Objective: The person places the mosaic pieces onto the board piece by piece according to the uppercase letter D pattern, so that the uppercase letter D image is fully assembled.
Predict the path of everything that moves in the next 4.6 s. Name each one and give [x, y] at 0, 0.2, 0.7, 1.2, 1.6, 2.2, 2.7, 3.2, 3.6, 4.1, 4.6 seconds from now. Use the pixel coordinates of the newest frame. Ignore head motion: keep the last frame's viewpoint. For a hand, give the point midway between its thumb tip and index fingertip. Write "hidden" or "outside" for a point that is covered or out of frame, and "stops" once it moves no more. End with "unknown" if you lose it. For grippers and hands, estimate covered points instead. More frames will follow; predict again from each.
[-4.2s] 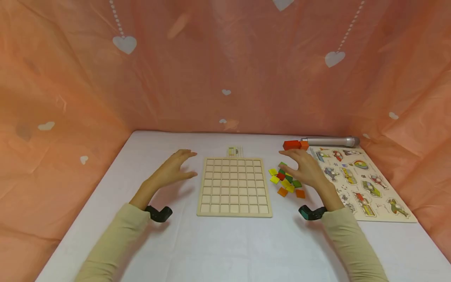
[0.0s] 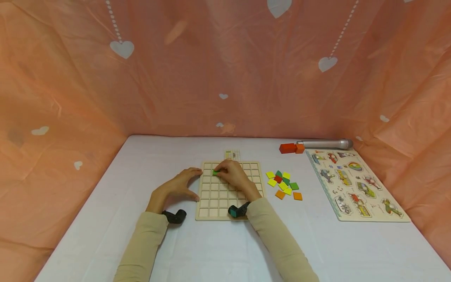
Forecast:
light green square tile: [294, 186] [294, 186] [294, 186] [294, 186] [294, 186] [294, 186] [294, 186] [294, 186] [292, 179] [261, 168] [233, 168]
right hand: [212, 172] [212, 172] [211, 172] [228, 166] [256, 168] [288, 179] [293, 184] [291, 186] [289, 180] [258, 169] [229, 167]

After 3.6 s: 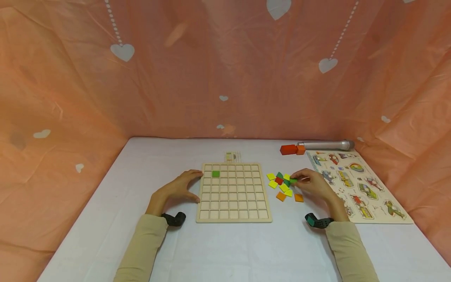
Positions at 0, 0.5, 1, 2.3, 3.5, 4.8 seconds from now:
light green square tile: [293, 181] [262, 170] [233, 169] [224, 174] stops
right hand: [290, 181] [259, 171] [230, 169] [221, 175] [279, 181] [280, 186]

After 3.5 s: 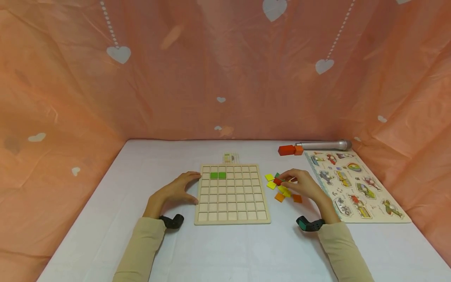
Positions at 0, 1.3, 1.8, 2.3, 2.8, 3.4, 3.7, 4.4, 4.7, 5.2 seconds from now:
yellow mosaic tile: [283, 189] [283, 186] [283, 184] [258, 174] [234, 174] [229, 176] stops
right hand: [278, 182] [279, 187] [278, 184] [253, 175] [229, 174] [225, 176] [226, 175] [262, 168] [275, 171] [273, 175]

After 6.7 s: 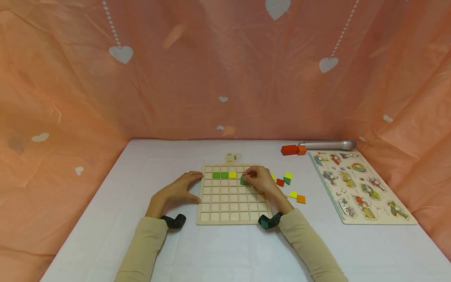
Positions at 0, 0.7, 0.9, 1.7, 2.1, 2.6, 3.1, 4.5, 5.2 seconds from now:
red square tile: [280, 183] [280, 183] [280, 183] [280, 183] [280, 183] [280, 181] [265, 176] [241, 189] [242, 189]
right hand: [241, 177] [238, 181] [239, 180] [270, 174] [276, 181] [276, 182] [262, 177] [239, 190] [274, 178]

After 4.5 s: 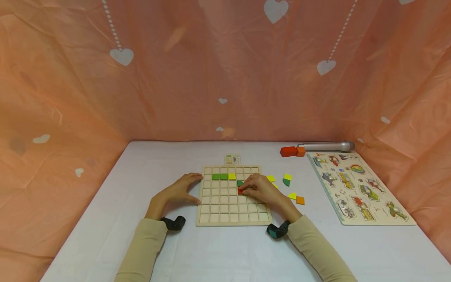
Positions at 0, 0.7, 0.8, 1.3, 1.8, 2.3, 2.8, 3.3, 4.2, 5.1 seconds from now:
dark green quarter-circle tile: [286, 183] [287, 182] [287, 182] [287, 181] [286, 182] [289, 179] [268, 181] [246, 194] [242, 199] [242, 199]
right hand: [239, 191] [273, 179] [277, 180] [282, 183] [282, 185] [285, 179] [265, 180] [243, 194] [239, 199] [251, 183]

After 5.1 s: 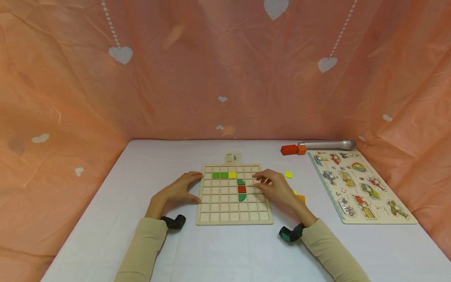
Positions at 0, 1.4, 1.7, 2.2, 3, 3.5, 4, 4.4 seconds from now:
yellow quarter-circle tile: hidden [293, 193] [292, 193] [259, 194] [234, 208] stops
right hand: [251, 182] [289, 194] [288, 194] [256, 197] [231, 212] [230, 210] [235, 201] [258, 187]

